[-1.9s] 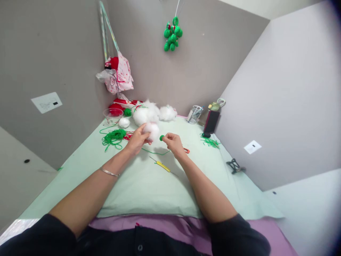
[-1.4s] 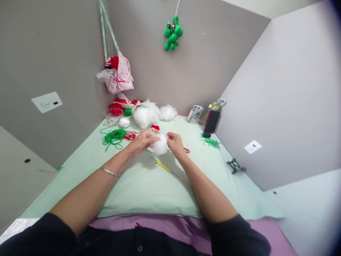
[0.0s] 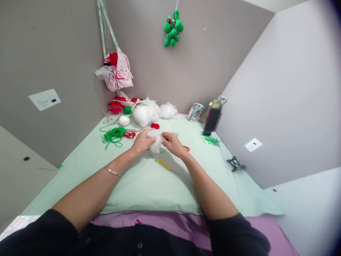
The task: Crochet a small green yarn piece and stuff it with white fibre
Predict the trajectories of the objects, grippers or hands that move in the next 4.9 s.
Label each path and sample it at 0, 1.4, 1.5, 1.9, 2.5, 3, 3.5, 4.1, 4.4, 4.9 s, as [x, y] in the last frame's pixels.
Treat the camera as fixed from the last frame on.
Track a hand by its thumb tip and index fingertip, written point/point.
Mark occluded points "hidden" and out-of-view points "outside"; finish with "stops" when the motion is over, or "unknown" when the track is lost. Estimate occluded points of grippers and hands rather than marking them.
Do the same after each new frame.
small green crochet piece: hidden hidden hidden hidden [154, 132] [154, 132] [154, 132] [163, 132] [162, 132] [155, 133]
left hand: [157, 134]/[156, 131] [161, 137]/[159, 133] [162, 138]/[159, 133] [160, 135]/[160, 136] [154, 133]/[152, 131] [160, 135]/[158, 133] [152, 135]/[149, 131] [159, 131]/[160, 133] [161, 137]/[159, 136] [154, 135]/[151, 133]
right hand: [163, 141]/[164, 142] [165, 138]/[166, 138] [165, 139]/[165, 139] [164, 140]/[164, 139] [157, 138]/[159, 141] [163, 137]/[165, 138] [157, 136]/[160, 141] [162, 134]/[167, 138] [161, 135]/[165, 138] [157, 138]/[159, 141]

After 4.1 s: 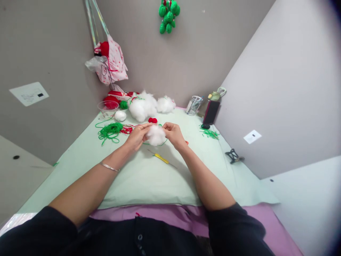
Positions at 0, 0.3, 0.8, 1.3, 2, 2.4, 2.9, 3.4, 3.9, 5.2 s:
small green crochet piece: [160, 126] [159, 127] [151, 127] [155, 128] [159, 124] [156, 127] [152, 127] [154, 127] [152, 127] [155, 125]
wad of white stuffing fibre: [156, 135] [157, 138] [152, 140] [153, 139] [155, 135] [156, 140] [152, 141] [154, 140] [151, 139] [154, 137]
left hand: [155, 125]/[156, 128] [158, 131]/[156, 131] [151, 130]/[148, 128] [154, 130]/[151, 129] [153, 125]/[153, 128] [156, 132]/[152, 131] [152, 131]/[148, 127] [155, 130]/[150, 129] [152, 127]/[147, 127] [153, 131]/[150, 128]
right hand: [158, 128]/[164, 132] [158, 129]/[162, 133] [154, 133]/[156, 135] [157, 132]/[159, 133] [160, 128]/[162, 131] [158, 130]/[160, 133] [151, 130]/[158, 136] [156, 131]/[159, 135] [155, 134]/[158, 136] [156, 129]/[160, 134]

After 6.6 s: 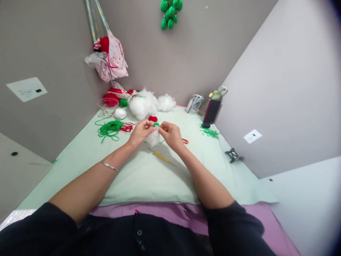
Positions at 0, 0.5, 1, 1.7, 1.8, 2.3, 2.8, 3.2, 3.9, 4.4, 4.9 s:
right hand: [158, 128]/[162, 132] [154, 128]/[158, 133] [154, 131]/[155, 135] [155, 130]/[156, 129] [154, 131]/[157, 134] [158, 128]/[160, 132] [159, 129]/[161, 131] [160, 127]/[161, 131] [157, 127]/[161, 132] [156, 132]/[158, 134] [157, 130]/[159, 134]

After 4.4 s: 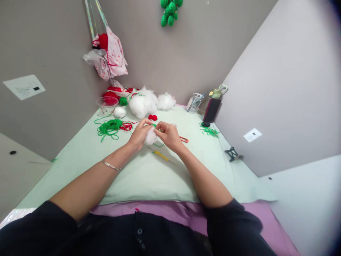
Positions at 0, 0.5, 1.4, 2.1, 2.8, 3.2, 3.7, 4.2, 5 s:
small green crochet piece: [154, 126] [154, 126] [152, 126] [153, 123] [161, 126] [153, 126] [158, 123] [154, 124] [154, 124]
wad of white stuffing fibre: [151, 137] [156, 138] [151, 138] [151, 132] [155, 131] [153, 135] [156, 131] [154, 134] [152, 133]

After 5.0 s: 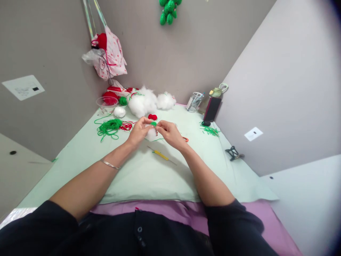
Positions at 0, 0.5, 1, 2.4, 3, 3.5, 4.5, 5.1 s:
left hand: [157, 126]/[151, 123] [153, 128]/[150, 127] [153, 128]/[150, 127] [153, 124]/[152, 124] [153, 124]/[152, 123] [152, 124]/[152, 124] [147, 119]/[149, 120] [155, 123]/[156, 123]
right hand: [157, 129]/[157, 134] [155, 132]/[155, 134] [154, 133]/[155, 135] [154, 132]/[156, 135] [154, 132]/[156, 135] [154, 132]/[155, 134] [189, 192]/[184, 191] [155, 129]/[154, 125]

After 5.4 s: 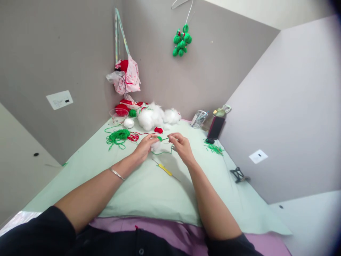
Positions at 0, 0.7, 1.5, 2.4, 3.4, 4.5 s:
wad of white stuffing fibre: [157, 146] [158, 147] [158, 143] [164, 146] [162, 146] [161, 145]
left hand: [159, 136]/[159, 135] [162, 139]/[163, 139] [162, 142]/[160, 138] [167, 141]/[166, 140] [166, 141]/[166, 138] [166, 141]/[160, 139]
right hand: [169, 137]/[169, 143] [164, 146]/[168, 149] [163, 145]/[166, 149] [166, 141]/[168, 146] stops

